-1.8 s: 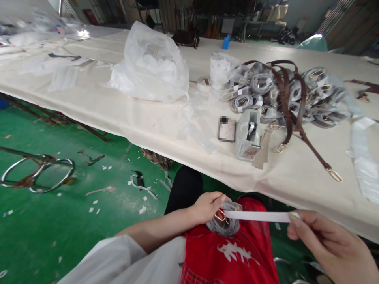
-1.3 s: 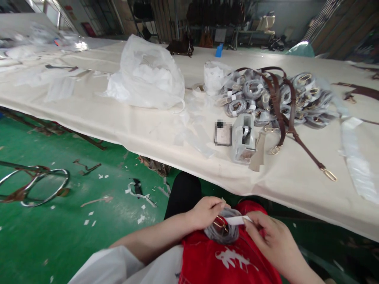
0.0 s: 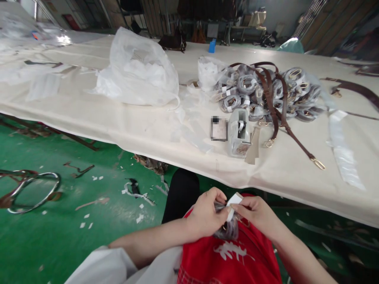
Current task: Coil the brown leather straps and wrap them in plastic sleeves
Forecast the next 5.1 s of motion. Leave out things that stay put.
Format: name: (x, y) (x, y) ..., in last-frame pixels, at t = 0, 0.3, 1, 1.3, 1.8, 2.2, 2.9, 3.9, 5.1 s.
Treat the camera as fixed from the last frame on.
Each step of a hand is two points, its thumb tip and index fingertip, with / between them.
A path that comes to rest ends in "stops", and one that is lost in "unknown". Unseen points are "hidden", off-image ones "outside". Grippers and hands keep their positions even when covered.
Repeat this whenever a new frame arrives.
coiled strap in plastic sleeve: (227, 223) (227, 224) (221, 221) (215, 219) (218, 218) (217, 219) (224, 216) (228, 225) (221, 205)
white paper strip: (233, 204) (233, 205) (228, 212) (225, 210) (224, 213) (222, 214) (224, 206) (228, 217) (219, 204)
left hand: (228, 209)/(225, 205) (228, 213)/(224, 202) (227, 211)/(227, 216) (227, 202)/(229, 205) (223, 211)/(228, 205) (222, 210)/(227, 211) (225, 214)/(223, 218) (226, 223)/(228, 228) (223, 199)/(224, 197)
right hand: (230, 205)/(236, 219) (229, 208)/(236, 219) (232, 209)/(225, 209) (233, 219)/(221, 199) (235, 222)/(225, 203) (228, 223)/(217, 201) (229, 201)/(227, 205) (234, 209)/(233, 212) (254, 164)/(251, 155)

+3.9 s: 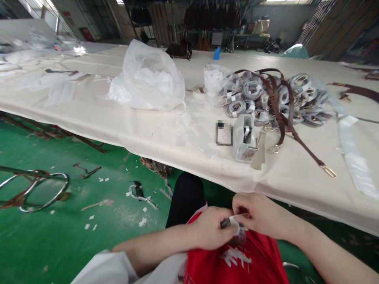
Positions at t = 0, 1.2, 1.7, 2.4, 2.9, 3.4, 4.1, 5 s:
coiled strap in plastic sleeve: (235, 232) (228, 211) (226, 202) (224, 189) (225, 192) (225, 191) (223, 187) (228, 197)
white paper strip: (235, 223) (225, 210) (225, 199) (224, 184) (226, 186) (225, 186) (222, 180) (223, 183)
left hand: (233, 230)/(235, 235) (229, 205)/(230, 202) unknown
right hand: (241, 215)/(240, 219) (261, 170)/(257, 161) (252, 149)/(250, 151) (250, 162)/(252, 167) (239, 194)/(233, 200) (229, 193)/(233, 205) (228, 196)/(223, 196) (230, 195)/(227, 186)

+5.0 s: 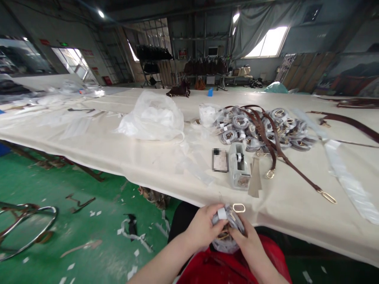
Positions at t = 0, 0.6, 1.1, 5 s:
coiled strap in plastic sleeve: (227, 230) (226, 237) (234, 256) hidden
white paper strip: (221, 214) (217, 228) (229, 251) hidden
long translucent plastic sleeve: (196, 166) (196, 166) (196, 166) (225, 196)
left hand: (224, 221)/(226, 206) (213, 225)/(218, 213) (223, 246)/(233, 236) (223, 217)/(224, 216)
right hand: (229, 227)/(226, 217) (230, 249)/(225, 229) (226, 235)/(226, 242) unknown

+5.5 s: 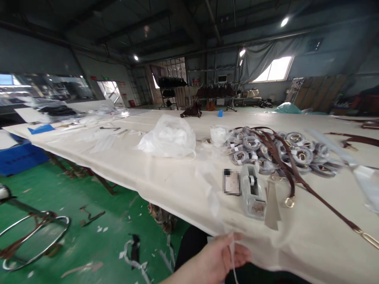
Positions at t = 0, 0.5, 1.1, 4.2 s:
long translucent plastic sleeve: (228, 233) (238, 233) (224, 252) (271, 281)
brown leather strap with gold clasps: (297, 177) (297, 177) (297, 177) (335, 232)
left hand: (229, 229)/(240, 241) (214, 207)/(219, 212) (213, 207)/(211, 200) outside

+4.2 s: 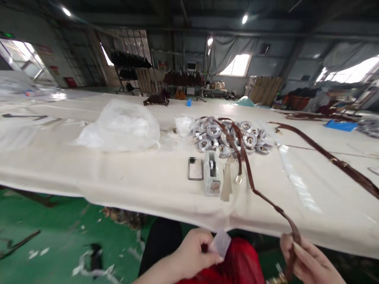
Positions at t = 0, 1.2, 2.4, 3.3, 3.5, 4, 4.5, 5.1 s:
long translucent plastic sleeve: (220, 245) (217, 258) (210, 257) (207, 240) (208, 244) (208, 249) (203, 253) (211, 234)
brown leather strap with gold clasps: (261, 195) (237, 188) (231, 190) (228, 191) (224, 187) (224, 201) (246, 219) (247, 227)
left hand: (224, 263)/(211, 260) (221, 270)/(205, 281) (218, 256)/(209, 274) (214, 239)/(210, 258) (214, 246)/(215, 261) (216, 261)/(213, 249) (201, 242)/(192, 266) (214, 240)/(207, 237)
right hand: (291, 246)/(288, 245) (235, 215)/(225, 215) (229, 226)/(222, 222) (215, 233)/(215, 230) (223, 224)/(217, 220) (223, 230)/(221, 227) (246, 229)/(245, 224) (244, 242)/(243, 233)

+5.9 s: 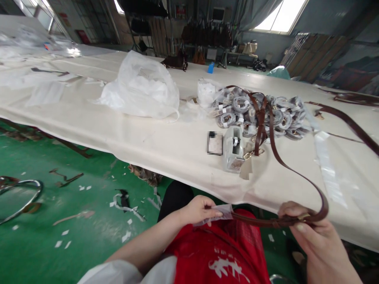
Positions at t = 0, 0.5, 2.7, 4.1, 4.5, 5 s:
long translucent plastic sleeve: (216, 214) (228, 216) hidden (319, 186) (238, 220) (235, 217)
brown leather strap with gold clasps: (317, 215) (278, 200) (284, 200) (326, 181) (237, 221) (232, 219)
left hand: (224, 215)/(219, 219) (232, 222)/(229, 223) unknown
right hand: (294, 223)/(290, 215) (253, 212)/(251, 206) (305, 175)/(279, 172) (332, 203)/(285, 166) (251, 213)/(235, 199) (247, 208)/(233, 197)

